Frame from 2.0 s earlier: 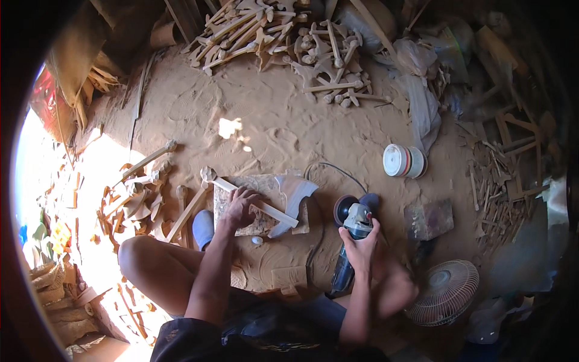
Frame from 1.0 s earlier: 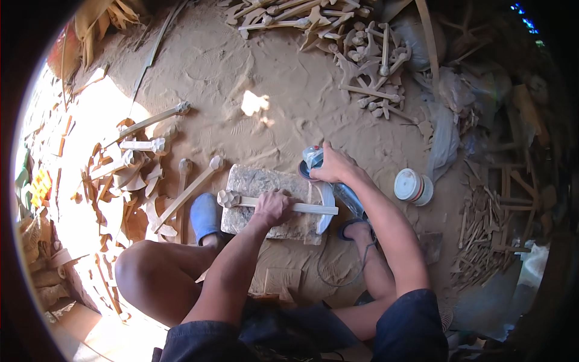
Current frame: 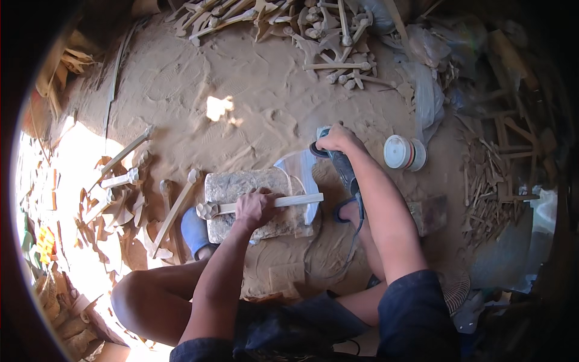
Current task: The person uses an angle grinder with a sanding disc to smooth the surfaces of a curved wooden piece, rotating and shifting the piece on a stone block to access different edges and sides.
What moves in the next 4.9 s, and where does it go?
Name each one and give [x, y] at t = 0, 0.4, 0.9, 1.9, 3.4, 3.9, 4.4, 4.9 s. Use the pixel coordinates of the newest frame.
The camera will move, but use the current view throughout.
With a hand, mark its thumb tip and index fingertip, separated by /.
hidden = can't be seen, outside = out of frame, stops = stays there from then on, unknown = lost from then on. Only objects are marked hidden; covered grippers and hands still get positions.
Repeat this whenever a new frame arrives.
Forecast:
angle grinder with sanding disc: [341, 163] [368, 184] [392, 238] [291, 224] [292, 230] [298, 233] [277, 256] [278, 254]
wooden axe with carved knob: [266, 204] [270, 202] [263, 204] [235, 199] [242, 200] stops
left hand: [283, 209]/[283, 198] [286, 210]/[287, 197] [261, 206]/[264, 191] [243, 182]/[240, 184] [246, 184]/[243, 181] [242, 182]/[239, 172] stops
right hand: [323, 149]/[342, 129] [355, 165]/[376, 153] [395, 216]/[392, 211] [290, 231]/[287, 193] [289, 237]/[286, 202] [291, 241]/[293, 203] [274, 264]/[275, 228] [275, 262]/[275, 227]

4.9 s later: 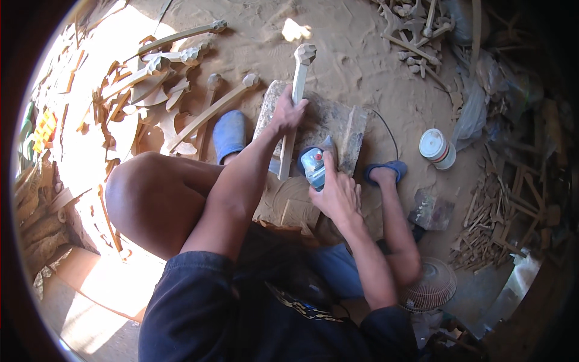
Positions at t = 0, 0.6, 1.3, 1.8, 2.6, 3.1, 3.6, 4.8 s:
angle grinder with sanding disc: [320, 180] [344, 161] [399, 215] [372, 204] [371, 200] [374, 205] [359, 201] [363, 192]
wooden axe with carved knob: [293, 116] [289, 115] [313, 129] [301, 129] stops
left hand: [303, 100]/[298, 91] [298, 99]/[293, 92] [320, 113]/[315, 107] [308, 107]/[304, 115] stops
right hand: [314, 188]/[328, 152] [336, 170]/[348, 135] [392, 202]/[420, 198] [365, 197]/[394, 187] [365, 194]/[393, 184] [368, 201]/[395, 194] [349, 203]/[379, 181] [353, 192]/[381, 176]

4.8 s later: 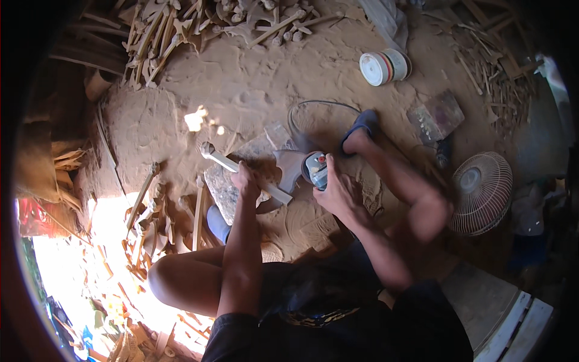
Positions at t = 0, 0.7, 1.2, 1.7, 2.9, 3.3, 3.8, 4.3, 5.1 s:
angle grinder with sanding disc: [326, 183] [319, 184] [338, 183] [326, 186] [418, 157] [411, 154] [384, 139] [374, 144] [386, 126]
wooden axe with carved knob: [252, 178] [253, 176] [253, 176] [256, 176] [228, 162] [170, 146] [64, 226] [184, 361] [197, 335]
wooden axe with carved knob: [186, 222] [186, 222] [186, 222] [186, 222] [186, 222] [186, 222] [186, 222] [186, 222] [198, 268]
left hand: [242, 160]/[246, 167] [243, 161]/[248, 167] [244, 161]/[250, 167] [244, 161]/[250, 167] [225, 150]/[221, 152] [136, 135]/[139, 136] [58, 226]/[56, 234] [187, 351]/[185, 347] [218, 256]/[215, 256]
right hand: [318, 191]/[330, 156] [313, 192]/[323, 155] [329, 187]/[347, 155] [319, 193]/[330, 155] [422, 134]/[425, 121] [430, 127]/[411, 122] [404, 111]/[382, 114] [396, 98]/[373, 105] [400, 90]/[377, 97]

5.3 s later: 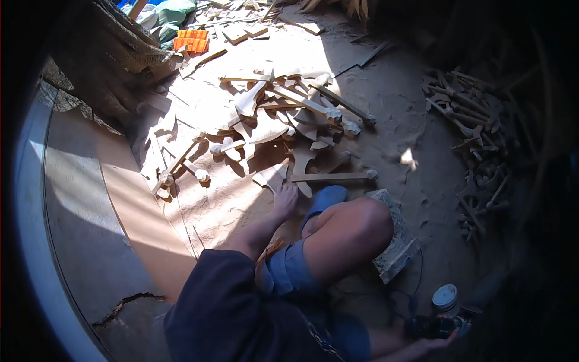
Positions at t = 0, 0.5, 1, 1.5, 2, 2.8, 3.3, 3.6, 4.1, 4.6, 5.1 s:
angle grinder with sanding disc: [434, 327] [429, 328] [428, 331] [432, 334] [414, 304] [404, 271] [405, 270] [408, 270] [402, 270] [405, 270] [417, 283]
wooden axe with carved knob: [309, 188] [303, 191] [327, 151] [417, 163] [384, 218] [374, 213] [378, 215] [380, 216] [378, 215] [380, 216] [383, 213]
left hand: [293, 200]/[290, 185] [281, 193]/[292, 189] [319, 119]/[324, 118] [420, 194]/[422, 188] [381, 227]/[377, 221] [381, 230]/[379, 225] [382, 230]/[379, 225] [380, 230]/[377, 225] [381, 229]/[379, 225] [376, 228]/[376, 222] [375, 219]/[377, 216]
right hand: [458, 327]/[452, 316] [453, 334]/[450, 320] [449, 337]/[448, 324] [448, 336]/[444, 325] [420, 294]/[431, 291] [402, 258]/[422, 255] [402, 255]/[424, 253] [406, 255]/[427, 254] [401, 255]/[426, 251] [402, 256]/[425, 253] [419, 269]/[441, 269]

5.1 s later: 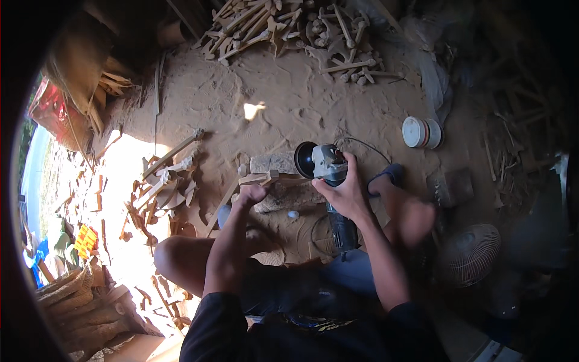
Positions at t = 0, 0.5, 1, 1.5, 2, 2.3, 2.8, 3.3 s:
angle grinder with sanding disc: [335, 188] [357, 177] [341, 190] [336, 190] [336, 191] [332, 188] [334, 187] [371, 176]
wooden axe with carved knob: [258, 181] [241, 189] [241, 193] [241, 193] [241, 191] [240, 192] [240, 191] [240, 166]
left hand: [272, 183]/[272, 179] [272, 179]/[269, 181] [272, 182]/[270, 184] [271, 180]/[269, 183] [271, 179]/[267, 182] [270, 180]/[266, 183] [270, 181]/[265, 183] [261, 146]/[264, 140]
right hand: [317, 181]/[340, 150] [342, 171]/[360, 134] [324, 188]/[334, 154] [323, 188]/[331, 153] [323, 190]/[332, 155] [321, 186]/[331, 150] [322, 187]/[332, 151] [356, 171]/[376, 140]

